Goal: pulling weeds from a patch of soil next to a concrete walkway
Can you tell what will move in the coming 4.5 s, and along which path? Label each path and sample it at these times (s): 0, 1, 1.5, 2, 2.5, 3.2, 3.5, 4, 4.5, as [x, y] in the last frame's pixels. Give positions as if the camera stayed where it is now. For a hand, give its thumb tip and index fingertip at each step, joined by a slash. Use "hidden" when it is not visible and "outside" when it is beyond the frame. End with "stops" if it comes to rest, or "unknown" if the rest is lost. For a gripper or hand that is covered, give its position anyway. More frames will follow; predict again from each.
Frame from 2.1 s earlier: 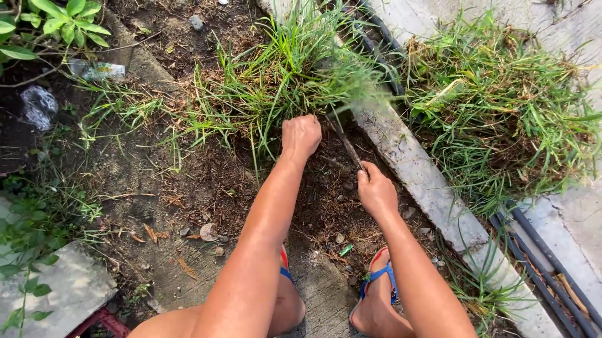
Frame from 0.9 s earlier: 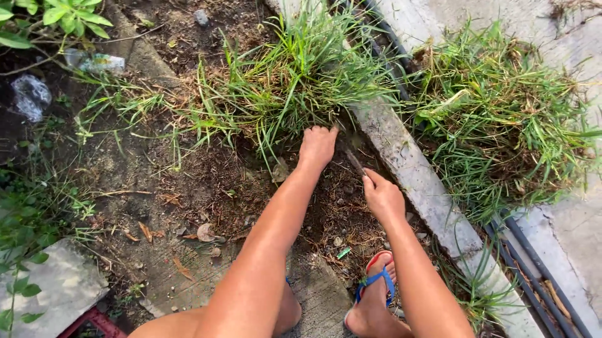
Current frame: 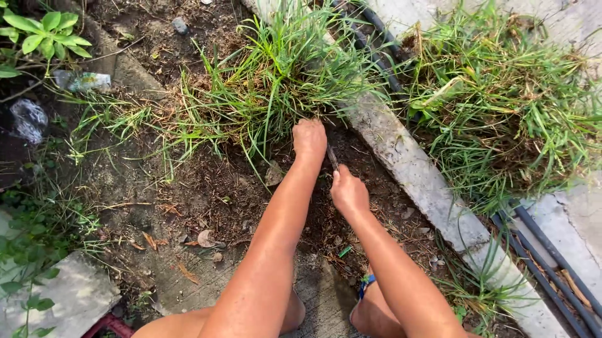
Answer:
long dirty weeding knife: [332, 156] [320, 190] [304, 193] [283, 198] [257, 200] [210, 188] [227, 169] [335, 123] [526, 106]
small wispy grass tuft: hidden [275, 153] [270, 162] [248, 161] [220, 162] [119, 142] [166, 155] [282, 120] [477, 135]
left hand: [314, 129]/[312, 130] [280, 163]/[278, 159] [265, 176]/[261, 175] [241, 186]/[241, 175] [218, 181]/[210, 178] [115, 163]/[99, 154] [159, 173]/[146, 167] [278, 136]/[261, 126] [465, 151]/[455, 137]
right hand: [336, 173]/[342, 167] [329, 217]/[336, 204] [310, 221]/[318, 206] [292, 227]/[298, 211] [271, 227]/[278, 207] [247, 231]/[259, 194] [257, 213]/[267, 181] [351, 172]/[360, 145] [512, 160]/[512, 145]

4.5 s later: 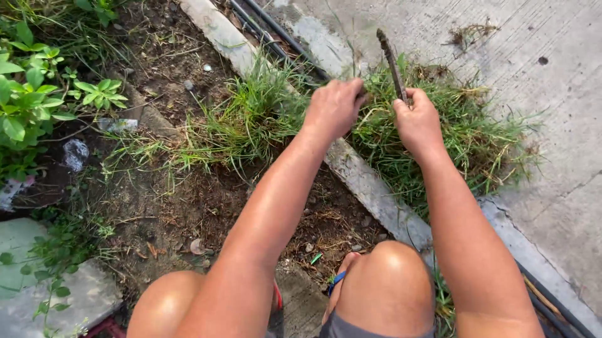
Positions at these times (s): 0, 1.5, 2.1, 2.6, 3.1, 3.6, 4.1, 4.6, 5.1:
long dirty weeding knife: [393, 69] [293, 100] [247, 143] [269, 163] [263, 144] [254, 156] [251, 165] [250, 167] [217, 155]
small grass tuft with soil: hidden hidden hidden hidden [211, 133] [207, 125] [210, 141] [200, 139] [173, 140]
left hand: [364, 98]/[356, 90] [226, 116]/[220, 116] [241, 167]/[246, 156] [245, 145]/[249, 136] [206, 143]/[206, 148] [207, 137]/[204, 139] [223, 159]/[223, 146] [206, 155]/[207, 157] [157, 134]/[156, 144]
right hand: [396, 101]/[399, 96] [302, 131]/[305, 123] [258, 165]/[264, 158] [272, 174]/[276, 167] [266, 157]/[269, 152] [259, 168]/[263, 162] [261, 178]/[263, 173] [258, 180]/[262, 175] [227, 170]/[230, 161]

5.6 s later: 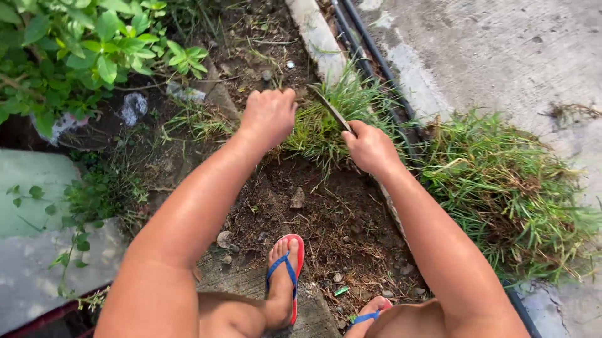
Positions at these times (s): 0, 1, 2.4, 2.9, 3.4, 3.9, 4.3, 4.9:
long dirty weeding knife: [332, 111] outside [339, 133] [304, 167] [293, 164] [292, 165] [292, 168] [276, 156]
small grass tuft with soil: [299, 100] [584, 165] hidden hidden hidden hidden hidden hidden
left hand: [295, 103]/[287, 104] [566, 166]/[572, 164] [283, 142]/[280, 143] [268, 148]/[268, 140] [271, 141]/[267, 139] [271, 144]/[266, 138] [267, 144]/[264, 138] [258, 139]/[257, 137]
right hand: [343, 134]/[348, 128] [595, 187]/[597, 183] [351, 152]/[355, 143] [314, 182]/[320, 180] [302, 180]/[306, 175] [299, 181]/[304, 175] [298, 183]/[303, 176] [283, 170]/[287, 163]

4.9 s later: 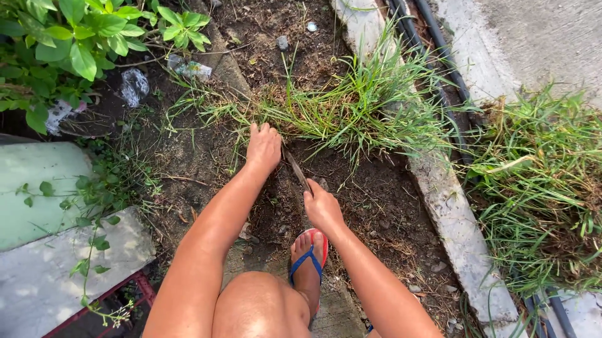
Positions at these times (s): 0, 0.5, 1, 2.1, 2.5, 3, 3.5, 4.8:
long dirty weeding knife: [297, 172] [298, 176] [308, 183] [345, 179] [357, 180] [494, 181] outside outside
weed clump with brown roots: [275, 125] [267, 136] [266, 145] [298, 149] [316, 143] [475, 126] outside outside
left hand: [275, 142]/[274, 139] [263, 142]/[260, 148] [247, 154]/[240, 152] [285, 163]/[276, 153] [302, 156]/[290, 145] [508, 164]/[495, 145] outside [565, 185]/[568, 165]
right hand: [306, 192]/[310, 180] [305, 194]/[310, 179] [316, 202]/[320, 185] [356, 201]/[361, 181] [374, 207]/[376, 185] [504, 221]/[503, 192] outside outside

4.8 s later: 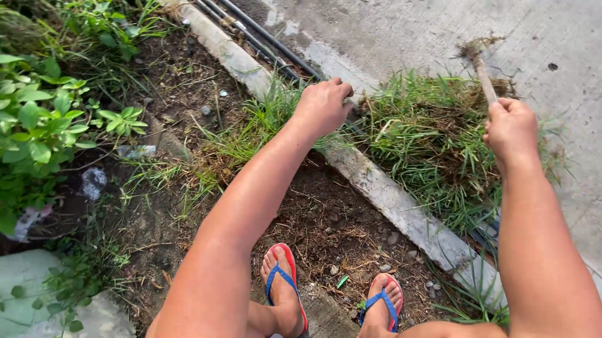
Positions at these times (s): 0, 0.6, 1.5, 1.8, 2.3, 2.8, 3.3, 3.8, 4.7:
long dirty weeding knife: [484, 79] [284, 101] [288, 141] [291, 135] [290, 135] [289, 138] [298, 143] [307, 140] [315, 143]
left hand: [350, 108]/[346, 96] [239, 132]/[234, 131] [257, 157]/[259, 148] [275, 150]/[274, 141] [271, 148]/[269, 153] [276, 148]/[274, 150] [280, 161]/[278, 167] [273, 147]/[273, 145] [283, 143]/[285, 147]
right hand: [494, 103]/[491, 102] [308, 120]/[309, 116] [301, 150]/[304, 146] [301, 145]/[305, 142] [303, 149]/[308, 147] [302, 152]/[306, 151] [312, 155]/[312, 149] [321, 149]/[322, 143] [325, 152]/[326, 145]

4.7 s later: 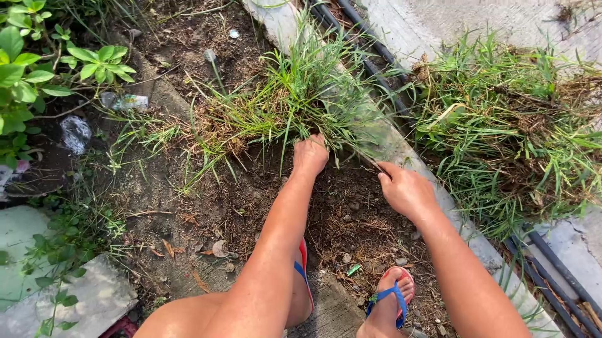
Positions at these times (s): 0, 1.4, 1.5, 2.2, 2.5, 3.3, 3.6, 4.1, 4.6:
long dirty weeding knife: [368, 159] [339, 186] [335, 184] [311, 198] [303, 190] [297, 205] [292, 194] [282, 212] [292, 187]
long leafy green grass tuft: [343, 127] [325, 162] [327, 162] [303, 146] [286, 148] [271, 150] [266, 140] [265, 136] [261, 137]
left hand: [318, 139]/[319, 142] [295, 183]/[293, 179] [298, 169]/[297, 171] [276, 160]/[276, 153] [253, 159]/[268, 167] [261, 166]/[256, 171] [258, 160]/[254, 161] [255, 158]/[245, 153] [254, 157]/[241, 147]
right hand: [381, 175]/[380, 163] [343, 199]/[347, 186] [341, 202]/[345, 195] [321, 214]/[324, 199] [317, 214]/[320, 195] [312, 227]/[314, 217] [310, 218]/[318, 200] [298, 227]/[297, 218] [299, 216]/[304, 195]

